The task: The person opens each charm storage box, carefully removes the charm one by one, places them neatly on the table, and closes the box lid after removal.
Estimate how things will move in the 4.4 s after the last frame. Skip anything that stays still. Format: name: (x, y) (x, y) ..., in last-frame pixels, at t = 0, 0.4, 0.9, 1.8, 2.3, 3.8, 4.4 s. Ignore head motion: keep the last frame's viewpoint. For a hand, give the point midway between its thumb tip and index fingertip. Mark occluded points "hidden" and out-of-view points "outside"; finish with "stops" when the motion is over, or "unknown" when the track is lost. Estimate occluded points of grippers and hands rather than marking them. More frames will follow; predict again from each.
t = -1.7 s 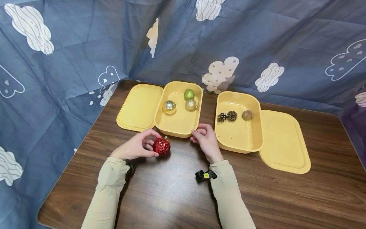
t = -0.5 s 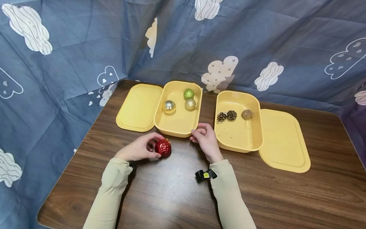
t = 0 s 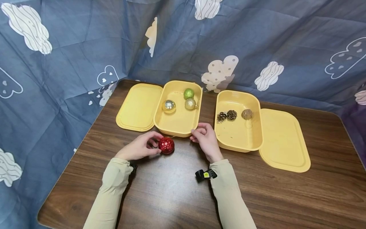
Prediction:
left hand: (168, 146) (167, 144) (166, 144) (159, 137) (169, 121) (179, 109) (178, 113)

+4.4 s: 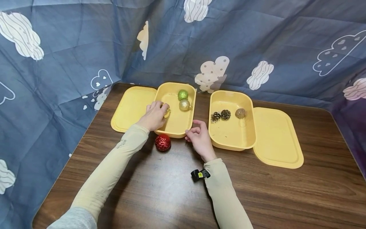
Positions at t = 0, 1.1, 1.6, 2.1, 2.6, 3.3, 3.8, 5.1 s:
shiny gold ball ornament: (166, 112) (165, 113) (167, 110) (164, 107) (164, 106) (168, 120) (177, 130) (193, 147)
left hand: (172, 114) (171, 114) (173, 110) (171, 107) (170, 107) (172, 121) (182, 130) (199, 147)
right hand: (195, 126) (194, 127) (193, 128) (194, 128) (194, 128) (196, 128) (197, 128) (212, 122)

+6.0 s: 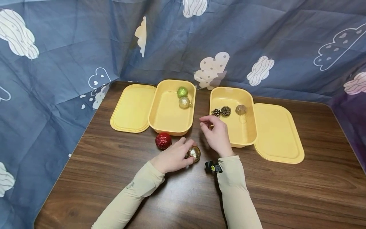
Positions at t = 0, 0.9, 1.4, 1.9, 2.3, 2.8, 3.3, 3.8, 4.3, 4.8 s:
left hand: (200, 153) (202, 151) (203, 151) (203, 156) (199, 155) (202, 152) (203, 152) (165, 114) (155, 114) (156, 112)
right hand: (207, 121) (198, 126) stops

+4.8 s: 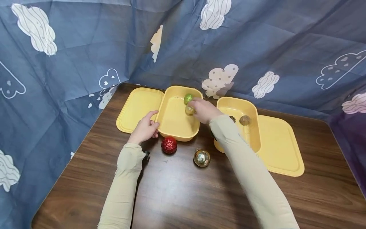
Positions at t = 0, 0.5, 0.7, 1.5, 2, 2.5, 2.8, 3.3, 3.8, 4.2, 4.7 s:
gold glitter ball ornament: (189, 110) (188, 111) (187, 111) (184, 112) (197, 114) (215, 128) (229, 136) (243, 145) (247, 156) (242, 161) (236, 164)
right hand: (196, 110) (191, 113) (192, 114) (188, 112) (202, 113) (222, 128) (236, 138) (249, 145) (255, 156) (249, 161) (242, 162)

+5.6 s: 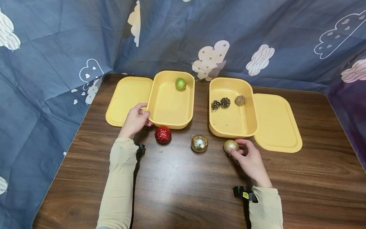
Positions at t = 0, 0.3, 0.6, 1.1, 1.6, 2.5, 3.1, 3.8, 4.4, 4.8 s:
green glitter ball ornament: (181, 84) (181, 84) (181, 84) (181, 84) (181, 84) (181, 84) (181, 84) (179, 86) (179, 91) (178, 97)
right hand: (238, 145) (238, 145) (239, 144) (249, 145) (262, 126) (205, 92) (186, 90) (186, 89) (184, 93) (184, 97)

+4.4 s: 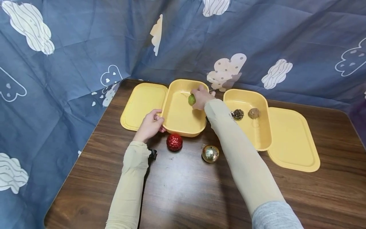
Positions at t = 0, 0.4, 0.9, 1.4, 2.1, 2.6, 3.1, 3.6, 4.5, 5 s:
green glitter ball ornament: (193, 99) (191, 105) (189, 108) (194, 108) (205, 103) (219, 105) (236, 109) (263, 116) (282, 136) (291, 148)
right hand: (198, 101) (197, 105) (196, 110) (201, 109) (212, 104) (225, 106) (241, 108) (269, 117) (289, 138) (299, 149)

